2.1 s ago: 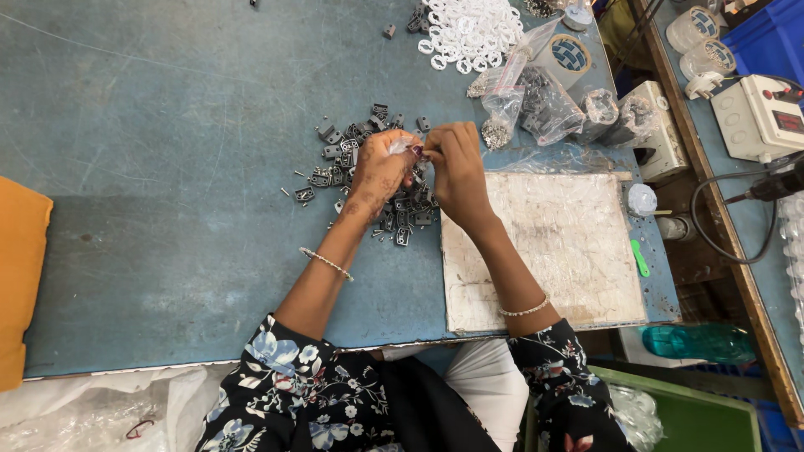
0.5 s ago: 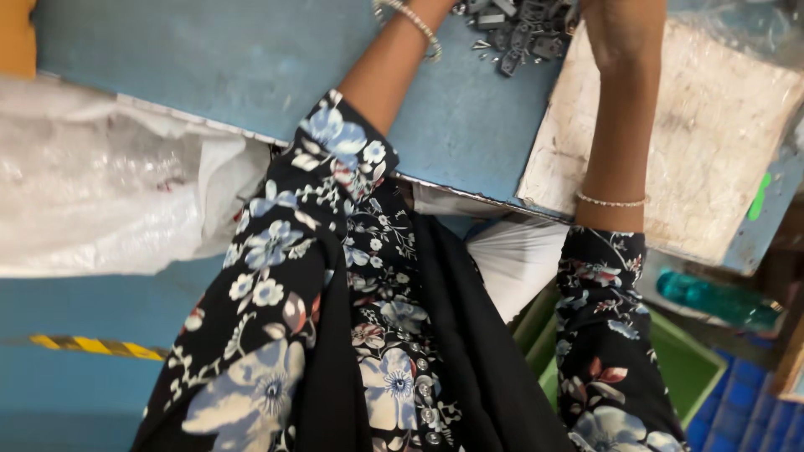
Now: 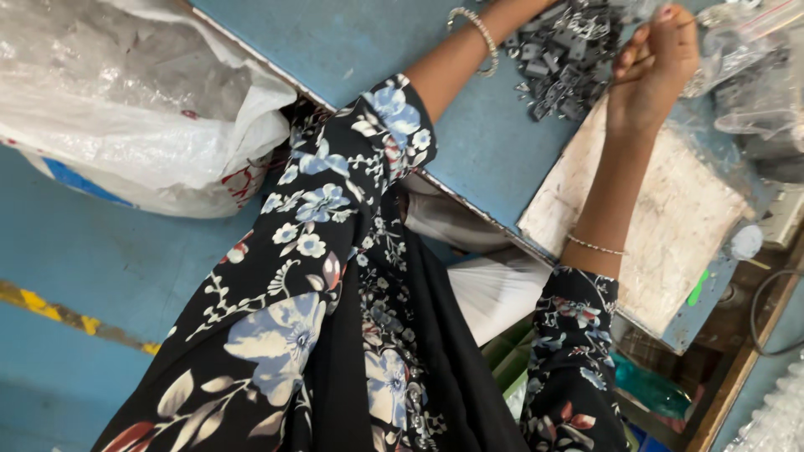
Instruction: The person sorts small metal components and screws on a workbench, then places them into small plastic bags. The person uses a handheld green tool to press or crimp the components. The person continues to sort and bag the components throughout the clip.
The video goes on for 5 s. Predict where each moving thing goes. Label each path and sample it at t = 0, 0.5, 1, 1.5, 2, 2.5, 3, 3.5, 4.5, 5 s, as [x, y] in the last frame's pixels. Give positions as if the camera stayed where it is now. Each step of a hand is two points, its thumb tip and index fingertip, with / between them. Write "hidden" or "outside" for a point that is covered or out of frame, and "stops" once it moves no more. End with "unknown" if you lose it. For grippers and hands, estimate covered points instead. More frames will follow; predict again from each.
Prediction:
small clear plastic bag: [636, 13] outside outside hidden hidden hidden hidden hidden hidden hidden
pile of grey plastic clamps and screws: [565, 60] [565, 60] [565, 60] [565, 60] [565, 60] [571, 13] [562, 1] outside [526, 5] outside
right hand: [673, 14]/[664, 21] [664, 21]/[664, 15] [675, 27]/[662, 26] [658, 23]/[651, 21] [650, 14]/outside [569, 19]/outside outside [523, 7]/outside [649, 3]/outside outside

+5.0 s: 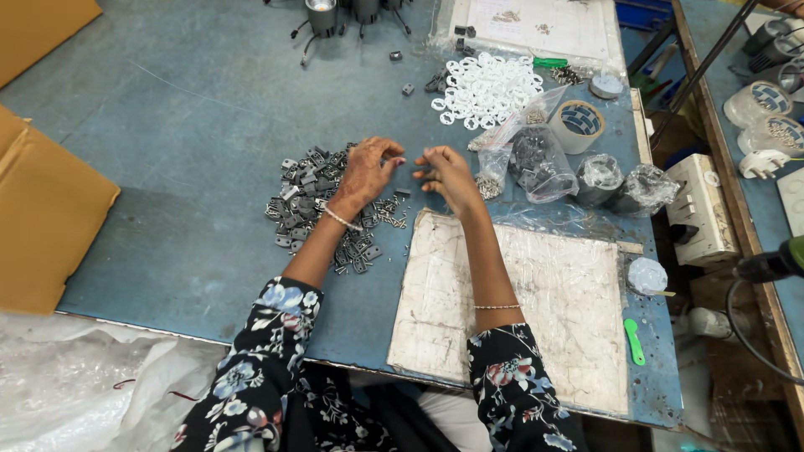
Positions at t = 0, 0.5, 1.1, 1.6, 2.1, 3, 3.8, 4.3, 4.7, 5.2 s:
handful of dark grey plastic clamps: [427, 171] [422, 183] [423, 178] [418, 163] [428, 160] [412, 165] [415, 175] [424, 161] [416, 166] [387, 184]
left hand: [406, 161]/[401, 153] [374, 156]/[371, 142] [396, 143]/[396, 136] [405, 158]/[408, 147] [356, 147]/[365, 138] [386, 153]/[370, 146] [378, 159]/[375, 155] [368, 163]/[373, 152] [365, 155]/[372, 154] [359, 158]/[369, 149]
right hand: [429, 151]/[425, 157] [411, 181]/[409, 184] [420, 168]/[421, 173] [429, 141]/[417, 150] [436, 145]/[419, 145] [394, 168]/[393, 167] [410, 152]/[399, 163] [408, 156]/[411, 157] [414, 148]/[405, 157] [372, 199]/[363, 185]

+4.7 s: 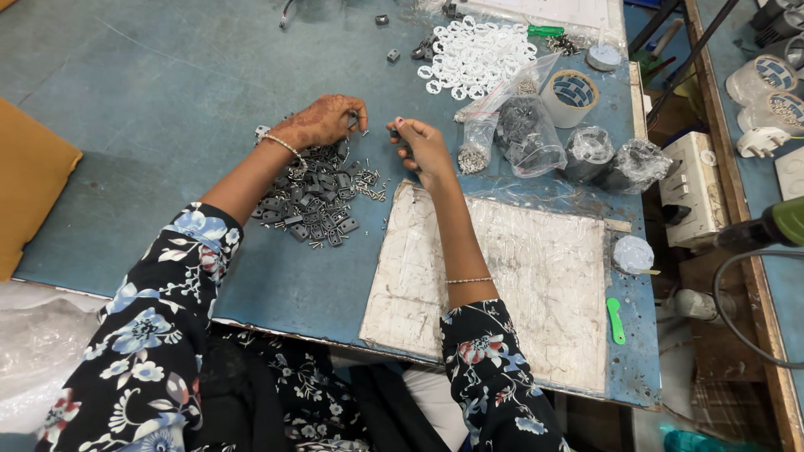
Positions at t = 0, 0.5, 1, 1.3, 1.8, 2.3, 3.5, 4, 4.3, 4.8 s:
handful of dark grey plastic clamps: [402, 142] [371, 157] [388, 142] [389, 145] [402, 137] [421, 132] [418, 52] stops
left hand: [350, 127]/[357, 127] [342, 130]/[353, 121] [337, 181]/[347, 171] [341, 183]/[349, 177] [359, 136]/[355, 132] [396, 113]/[414, 114] outside [330, 143]/[325, 131] [329, 154]/[326, 144] [346, 184]/[343, 169]
right hand: [398, 120]/[389, 130] [354, 170]/[345, 155] [371, 137]/[368, 143] [379, 122]/[373, 128] [401, 114]/[387, 124] [459, 91]/[421, 100] [484, 102]/[464, 119] [375, 170]/[366, 148] [355, 182]/[354, 159] [354, 176]/[354, 168]

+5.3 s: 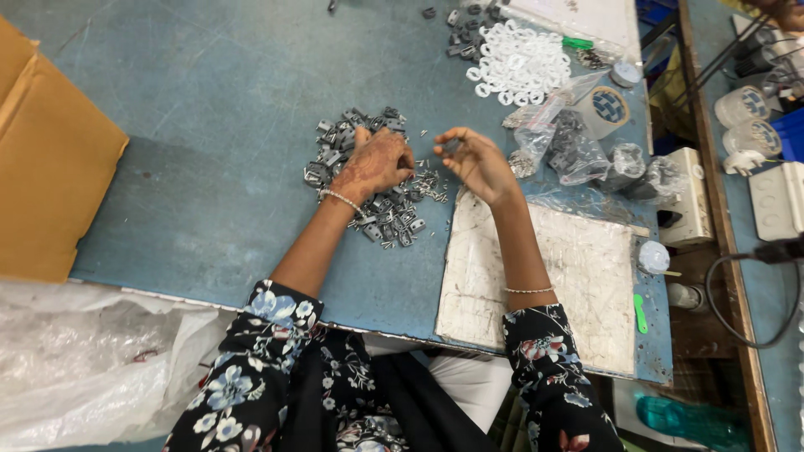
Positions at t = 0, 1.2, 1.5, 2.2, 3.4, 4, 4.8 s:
few dark grey plastic clamps: [450, 147] [425, 168] [426, 166] [431, 162] [571, 259] stops
few dark grey plastic clamps: hidden hidden hidden hidden [434, 233] [424, 270] [436, 246]
left hand: [412, 180]/[409, 172] [402, 160]/[402, 143] [392, 154]/[399, 134] [427, 160]/[440, 134] [371, 222]/[369, 214] [419, 262]/[416, 249] [382, 239]/[376, 225]
right hand: [464, 135]/[450, 137] [431, 179]/[420, 163] [429, 186]/[402, 170] [449, 156]/[430, 137] [419, 234]/[427, 220] [432, 243]/[418, 241] [420, 249]/[428, 239]

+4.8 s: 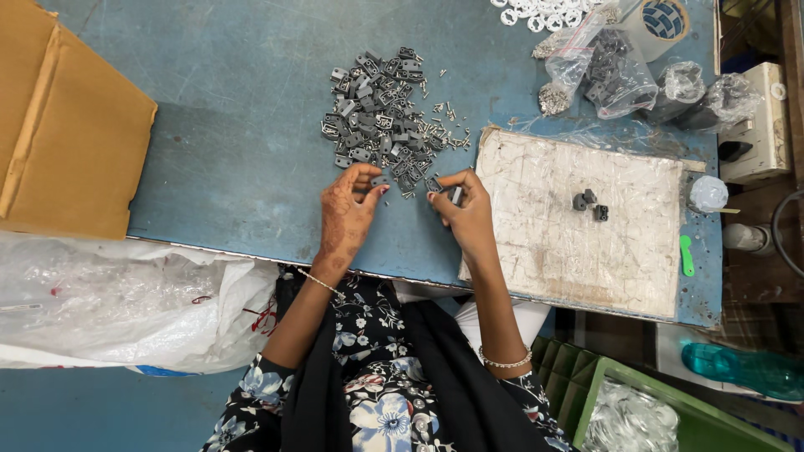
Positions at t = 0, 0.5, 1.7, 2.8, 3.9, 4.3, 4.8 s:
few dark grey plastic clamps: [446, 191] [494, 202] [561, 184] stops
handful of dark grey plastic clamps: hidden hidden [445, 161] hidden [415, 168] [406, 164] [390, 168]
left hand: [389, 186]/[382, 171] [448, 196]/[438, 160] [410, 188]/[397, 169] [344, 146]/[346, 144] [321, 140]/[330, 137] [293, 151]/[308, 152] [343, 187]/[327, 169]
right hand: [430, 194]/[438, 184] [499, 189]/[497, 180] [437, 168]/[449, 149] [446, 163]/[432, 151] [404, 176]/[411, 163] [395, 149]/[386, 143] [375, 179]/[380, 151]

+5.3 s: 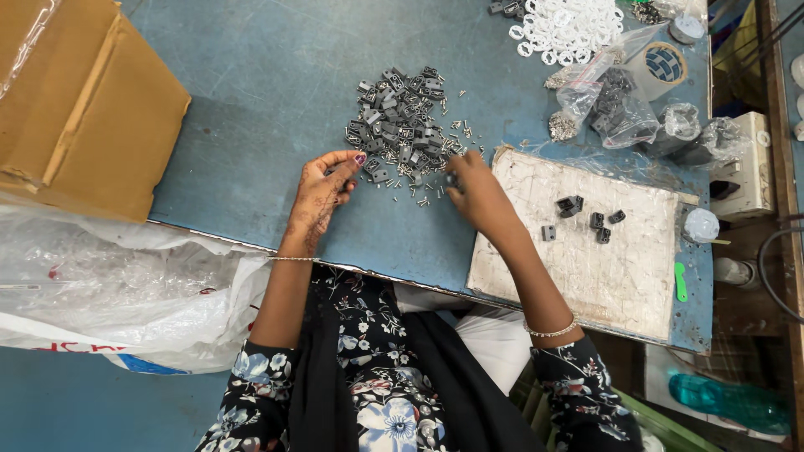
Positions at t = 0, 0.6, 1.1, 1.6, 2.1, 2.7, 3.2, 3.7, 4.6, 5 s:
handful of dark grey plastic clamps: [451, 181] [487, 188] [621, 237] [586, 227] stops
small bunch of grey plastic clamps: hidden hidden hidden hidden [470, 159] [471, 162] [442, 159] [462, 161] [445, 159] [432, 162]
left hand: [360, 161]/[362, 160] [477, 173]/[486, 158] [643, 248]/[629, 210] [425, 187]/[431, 167] [404, 156]/[400, 145] [381, 181]/[371, 165] [384, 180]/[377, 167] [378, 157]/[377, 155] [410, 164]/[400, 155] [414, 158]/[412, 146]
right hand: [452, 191]/[450, 170] [531, 190]/[512, 170] [643, 240]/[633, 216] [508, 163]/[508, 146] [460, 161]/[464, 144] [478, 149]/[463, 143] [432, 167]/[439, 148] [444, 157]/[445, 155] [428, 163]/[434, 157] [424, 168]/[433, 160]

